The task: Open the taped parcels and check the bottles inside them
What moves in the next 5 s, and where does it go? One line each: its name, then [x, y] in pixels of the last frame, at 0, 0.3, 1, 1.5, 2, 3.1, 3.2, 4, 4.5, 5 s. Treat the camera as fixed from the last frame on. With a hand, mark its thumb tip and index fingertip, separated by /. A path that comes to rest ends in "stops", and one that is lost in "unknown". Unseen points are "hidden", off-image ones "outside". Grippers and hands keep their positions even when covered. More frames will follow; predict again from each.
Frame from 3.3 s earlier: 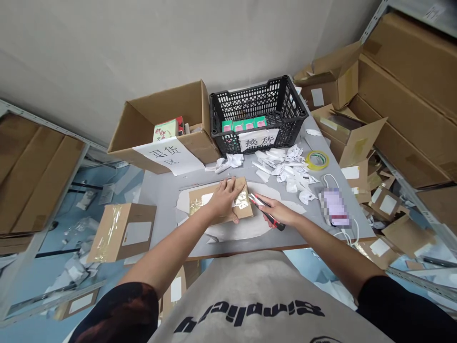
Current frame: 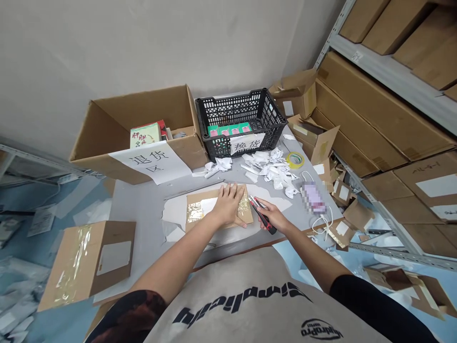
small taped cardboard parcel: [218, 208] [218, 207] [218, 207] [219, 208] [220, 206] [208, 205] [211, 205] [208, 208] stops
red and black utility knife: [263, 216] [265, 217] [277, 219] [258, 203] [256, 202] [241, 208] [249, 200] [257, 219] [256, 219] [256, 223]
left hand: [246, 227]/[243, 188] [246, 229]/[243, 188] [244, 228]/[243, 188] [241, 228]/[249, 190] [243, 229]/[246, 193] [222, 201]/[210, 184] [225, 207]/[216, 185] [232, 229]/[235, 191] [234, 230]/[234, 191] unknown
right hand: [257, 207]/[255, 198] [260, 209]/[256, 199] [268, 210]/[264, 203] [251, 204]/[255, 201] [250, 204]/[254, 199] [234, 205]/[238, 202] [241, 199]/[245, 196] [251, 210]/[249, 201] [248, 210]/[248, 198] [248, 213]/[248, 202]

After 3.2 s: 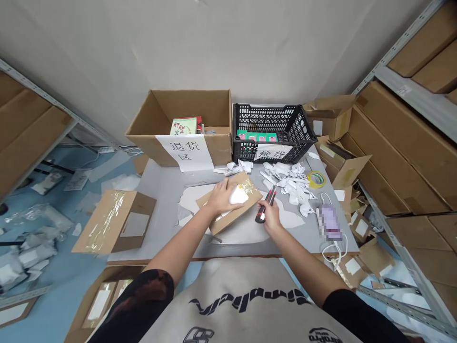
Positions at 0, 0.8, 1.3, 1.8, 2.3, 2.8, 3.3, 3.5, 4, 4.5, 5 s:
small taped cardboard parcel: [229, 201] [226, 203] [226, 203] [226, 203] [226, 204] [226, 204] [225, 203] [225, 203] [225, 203] [226, 205] [235, 210]
red and black utility knife: [266, 205] [271, 226] [269, 226] [268, 229] [270, 233] [270, 232] [270, 232] [271, 234] [274, 223] [270, 219] [273, 209]
left hand: [242, 206]/[237, 184] [244, 229]/[254, 193] [246, 230]/[253, 193] unknown
right hand: [258, 202]/[262, 201] [266, 216]/[264, 206] [264, 214]/[264, 204] [263, 217]/[263, 207] [264, 220]/[264, 210] [263, 219]/[263, 208] [265, 222]/[263, 211] [265, 226]/[262, 214] [271, 219]/[272, 210] [266, 215]/[269, 215] [268, 205]/[270, 201]

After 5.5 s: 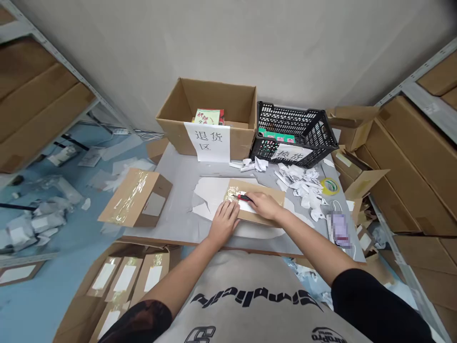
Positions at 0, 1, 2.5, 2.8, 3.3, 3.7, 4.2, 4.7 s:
red and black utility knife: [248, 199] [241, 197] [276, 206] [287, 211] [291, 212] [295, 212] [305, 219] [280, 207]
left hand: [239, 220]/[240, 206] [238, 218]/[238, 206] [238, 218]/[241, 206] [238, 218]/[241, 206] [257, 220]/[251, 207] [266, 223]/[263, 206] [265, 225]/[264, 209] [265, 226]/[264, 213]
right hand: [249, 202]/[245, 197] [248, 202]/[245, 198] [283, 209]/[279, 206] [295, 212]/[288, 210] [302, 217]/[294, 213] [305, 220]/[297, 215] [308, 224]/[303, 219] [282, 211]/[278, 204]

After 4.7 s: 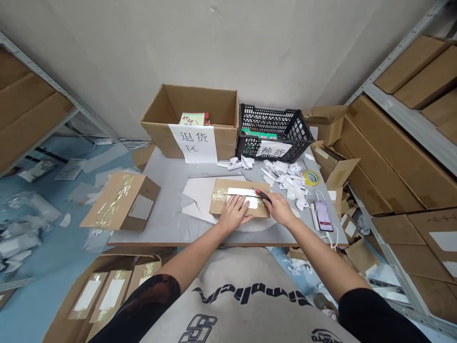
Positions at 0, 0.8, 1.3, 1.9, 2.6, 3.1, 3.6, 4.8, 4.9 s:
small taped cardboard parcel: [241, 198] [233, 201] [232, 201] [231, 201] [231, 201] [233, 201] [232, 201] [228, 201] [229, 201]
red and black utility knife: [264, 197] [224, 198] [222, 199] [229, 199] [220, 200] [221, 200] [221, 199] [230, 197] [232, 194]
left hand: [252, 216]/[250, 204] [243, 218]/[242, 213] [239, 215]/[243, 212] [239, 215]/[242, 213] [239, 217]/[243, 216] [239, 217]/[243, 215] [240, 217]/[243, 215] [239, 216]/[241, 212] [238, 216]/[240, 211]
right hand: [266, 200]/[262, 194] [227, 199]/[226, 198] [230, 203]/[226, 199] [237, 203]/[234, 199] [223, 202]/[224, 200] [230, 203]/[224, 200] [223, 201]/[224, 199] [234, 198]/[233, 196] [236, 195]/[232, 194]

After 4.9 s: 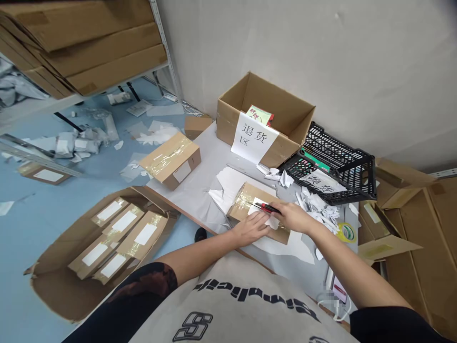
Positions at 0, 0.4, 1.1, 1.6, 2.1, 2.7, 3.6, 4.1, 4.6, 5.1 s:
small taped cardboard parcel: [261, 212] [263, 209] [263, 212] [265, 213] [277, 224] [277, 208] [280, 207] [275, 210] [278, 206] [272, 211]
red and black utility knife: [270, 209] [259, 199] [260, 203] [259, 201] [248, 154] [328, 219] [314, 222] [296, 246] [301, 241] [296, 242]
left hand: [264, 231]/[268, 228] [268, 238]/[272, 219] [269, 230]/[275, 228] [269, 231]/[278, 231] [274, 238]/[281, 240] [277, 228]/[289, 217] [265, 200]/[260, 186] [253, 221]/[252, 199] [261, 209]/[256, 198] unknown
right hand: [274, 213]/[269, 208] [260, 206]/[258, 201] [267, 207]/[262, 199] [263, 201]/[259, 199] [255, 161]/[247, 151] [322, 217]/[323, 214] [307, 216]/[306, 212] [293, 242]/[293, 234] [303, 233]/[297, 229] [298, 235]/[293, 232]

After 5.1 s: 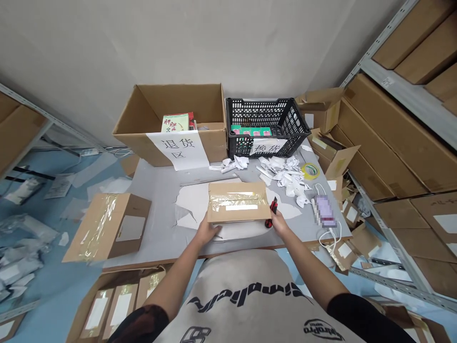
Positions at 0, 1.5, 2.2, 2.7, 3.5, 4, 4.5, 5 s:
red and black utility knife: [271, 213] [234, 200] [242, 199] [248, 199] [265, 197] [268, 198] [274, 200] [280, 200]
right hand: [268, 207]/[266, 206] [234, 204]/[238, 200] unknown

